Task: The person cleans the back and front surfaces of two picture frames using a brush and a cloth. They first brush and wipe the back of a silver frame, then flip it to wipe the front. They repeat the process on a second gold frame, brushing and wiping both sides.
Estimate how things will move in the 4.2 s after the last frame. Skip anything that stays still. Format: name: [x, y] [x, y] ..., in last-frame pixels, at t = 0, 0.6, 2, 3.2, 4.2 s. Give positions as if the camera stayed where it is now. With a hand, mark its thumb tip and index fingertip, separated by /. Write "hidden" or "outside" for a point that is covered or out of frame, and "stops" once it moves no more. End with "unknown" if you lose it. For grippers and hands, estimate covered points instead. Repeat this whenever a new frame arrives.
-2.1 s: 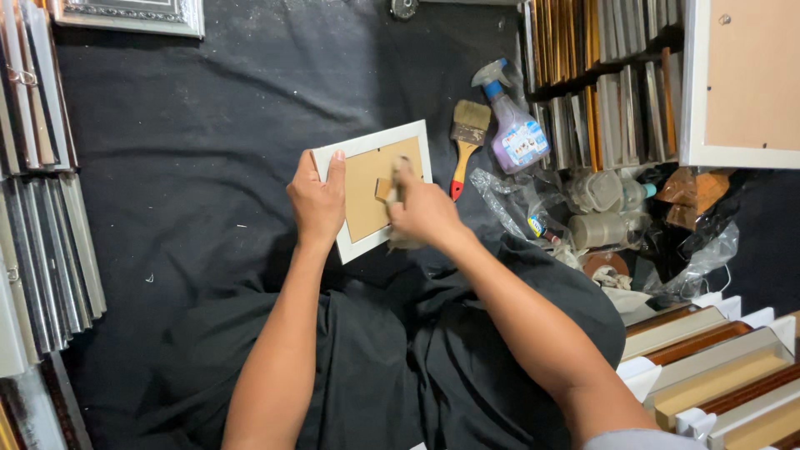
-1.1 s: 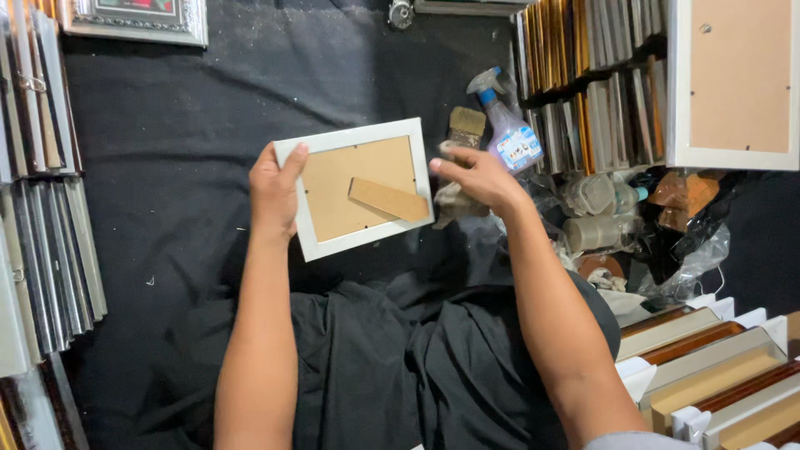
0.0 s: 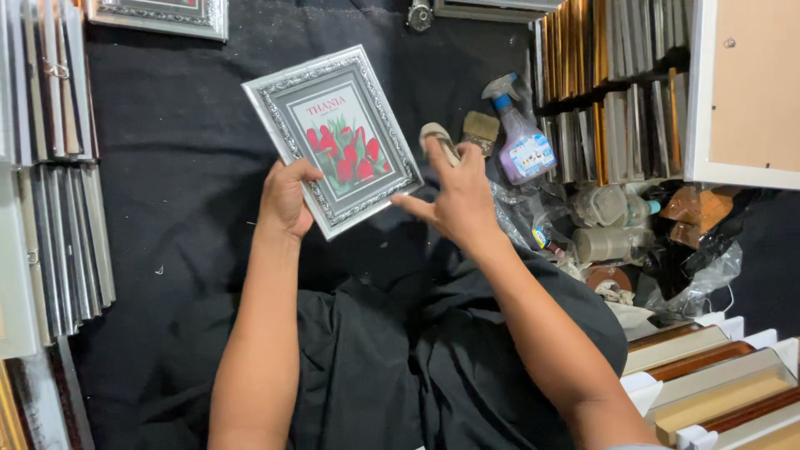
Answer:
silver picture frame with red tulip print: [334, 141] [315, 139] [385, 209] [382, 163] [339, 124]
beige cleaning cloth: [440, 150] [433, 172] [414, 141] hidden [412, 164]
left hand: [320, 175]/[314, 146] [301, 171]/[291, 150] [369, 228]/[385, 212] [277, 148]/[345, 159] [331, 152]/[317, 128]
right hand: [397, 199]/[428, 138] [431, 202]/[424, 154] [419, 188]/[405, 135] [441, 163]/[434, 145] [421, 183]/[420, 131]

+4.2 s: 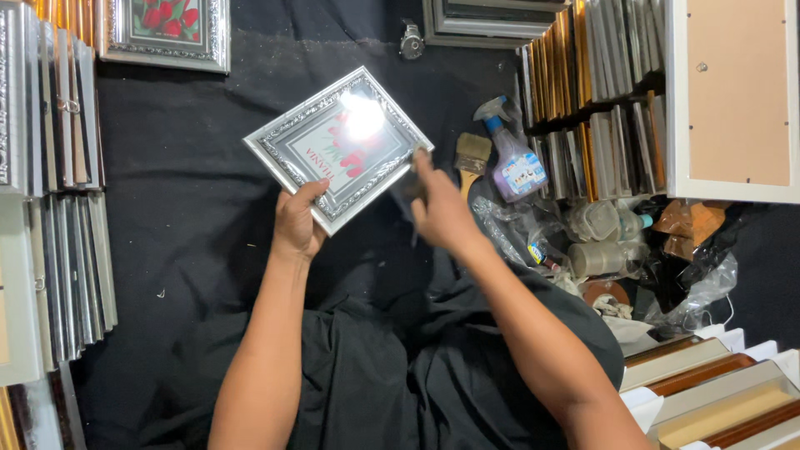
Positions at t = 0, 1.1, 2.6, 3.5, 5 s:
silver picture frame with red tulip print: [339, 149] [376, 165] [340, 200] [329, 161] [407, 217]
beige cleaning cloth: [410, 185] [390, 165] [442, 237] [442, 237] [417, 233]
left hand: [331, 175]/[318, 153] [372, 195]/[369, 183] [291, 225]/[299, 197] [308, 190]/[303, 165] [391, 192]/[403, 210]
right hand: [419, 203]/[417, 154] [383, 206]/[388, 162] [465, 152]/[439, 140] [422, 188]/[427, 179] [405, 192]/[404, 163]

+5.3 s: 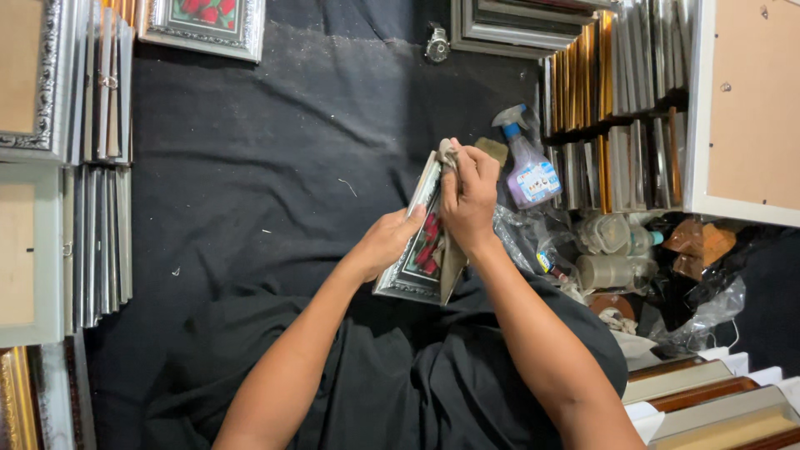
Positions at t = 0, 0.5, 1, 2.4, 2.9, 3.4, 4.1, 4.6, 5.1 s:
silver picture frame with red tulip print: [421, 234] [418, 226] [351, 167] [370, 172] [334, 162] [253, 27] outside outside outside
beige cleaning cloth: [450, 219] [452, 216] [413, 188] hidden [391, 204] stops
left hand: [423, 204]/[430, 223] [411, 196]/[422, 220] [324, 146]/[353, 159] [362, 184]/[364, 181] [311, 140]/[319, 139] [221, 132]/[209, 136] [255, 139]/[233, 142] [262, 142]/[228, 149] [266, 143]/[248, 147]
right hand: [450, 167]/[454, 141] [442, 164]/[443, 148] [361, 236]/[353, 218] [403, 203]/[424, 158] [421, 190]/[414, 171] [312, 73]/[319, 55] [251, 26]/[242, 10] [284, 15]/[307, 8] outside

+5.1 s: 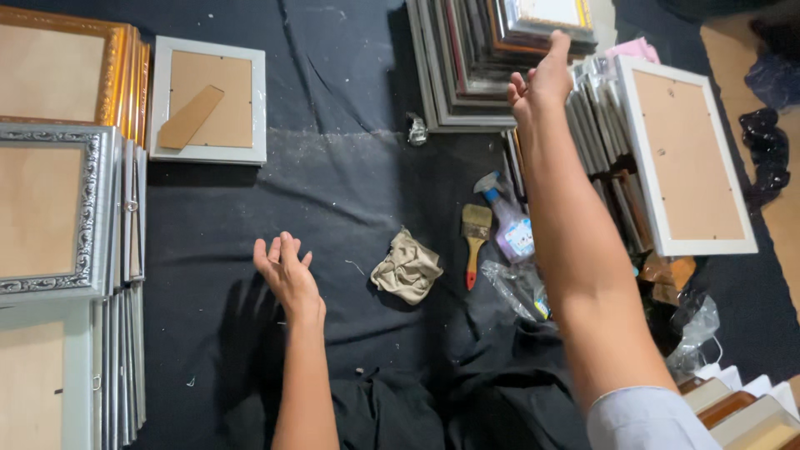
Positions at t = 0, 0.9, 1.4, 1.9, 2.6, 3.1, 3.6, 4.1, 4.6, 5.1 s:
beige cleaning cloth: [406, 267] [406, 267] [406, 267] [406, 267] hidden hidden [405, 267] [422, 266] [423, 264] [463, 266]
gold-trimmed dark picture frame: [548, 13] [548, 13] [543, 4] [571, 1] [444, 271] [404, 254] [327, 222] [339, 221] [338, 220] [357, 230]
left hand: [281, 239]/[259, 243] [282, 238]/[267, 241] [282, 238]/[267, 241] [282, 234]/[270, 235] [386, 255]/[388, 255] [368, 245]/[359, 254] [300, 228]/[293, 224] [309, 229]/[303, 224] [310, 229]/[303, 224] [329, 234]/[322, 236]
right hand: [559, 33]/[541, 59] [558, 17]/[581, 39] [565, 32]/[571, 28] [606, 16]/[614, 17] [496, 234]/[493, 235] [462, 243]/[454, 240] [436, 260]/[436, 259] [445, 248]/[445, 240] [443, 248]/[439, 249] [494, 227]/[486, 235]

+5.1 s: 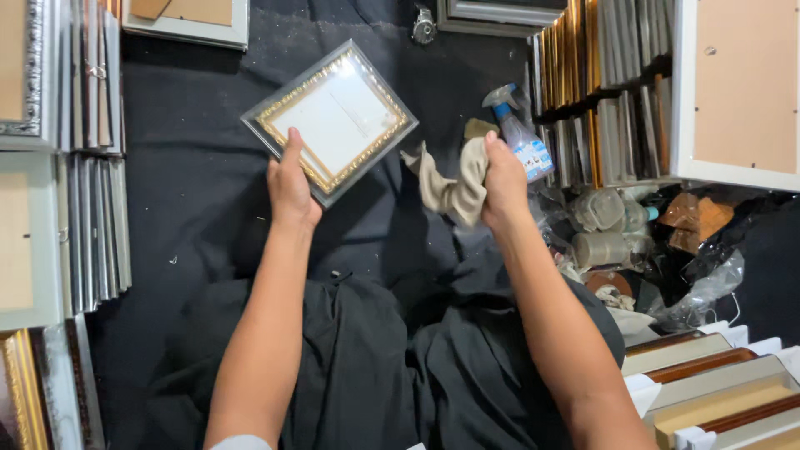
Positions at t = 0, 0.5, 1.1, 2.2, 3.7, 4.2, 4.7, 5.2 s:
beige cleaning cloth: [452, 183] [426, 247] stops
gold-trimmed dark picture frame: [330, 122] [343, 144] [339, 139] [350, 141] [355, 140] [322, 123] [326, 130] [338, 135]
wooden paintbrush with red tip: [479, 130] [480, 154] hidden [419, 191] [446, 199] [462, 172] [462, 164] [469, 175]
left hand: [294, 120]/[297, 129] [313, 145]/[309, 149] [309, 139]/[308, 142] [317, 140]/[317, 143] [349, 152]/[352, 146] [333, 151]/[322, 141] [336, 150]/[327, 139] [346, 155]/[339, 145]
right hand: [491, 140]/[481, 148] [452, 193]/[464, 184] [456, 150]/[459, 139] [408, 192]/[402, 174] [434, 152]/[432, 164] [473, 148]/[463, 161] [469, 168]/[464, 154] [479, 165]/[475, 162]

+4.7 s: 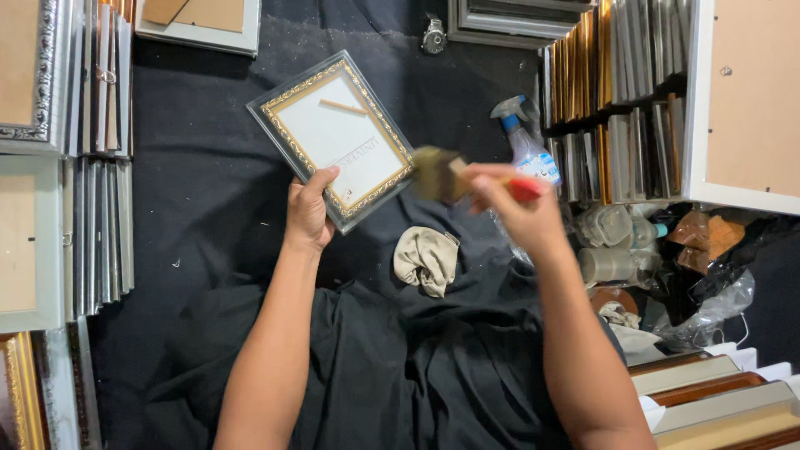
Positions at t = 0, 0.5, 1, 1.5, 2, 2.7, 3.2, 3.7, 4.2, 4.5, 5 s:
gold-trimmed dark picture frame: [332, 140] [344, 145] [381, 198] [383, 170] [366, 162] [353, 155] [357, 153] [367, 162] [391, 173] [382, 131] [337, 108]
wooden paintbrush with red tip: [469, 180] [475, 190] [506, 211] [465, 216] [476, 183] [478, 164] [492, 161] [511, 180] [474, 225] [441, 222] [452, 191]
left hand: [342, 161]/[333, 149] [352, 166]/[345, 155] [337, 199]/[346, 198] [285, 141]/[358, 140] [343, 154]/[336, 153] [327, 144]/[326, 150] [327, 143]/[329, 148] [334, 145]/[340, 151] [273, 131]/[350, 133] [385, 168]/[372, 151] [338, 151]/[324, 130]
right hand: [476, 184]/[471, 169] [486, 180]/[482, 177] [499, 155]/[490, 149] [459, 161]/[456, 162] [487, 146]/[474, 139] [484, 163]/[481, 158] [496, 160]/[494, 162] [525, 147]/[536, 163] [461, 149]/[460, 157] [450, 158]/[448, 163] [487, 164]/[460, 172]

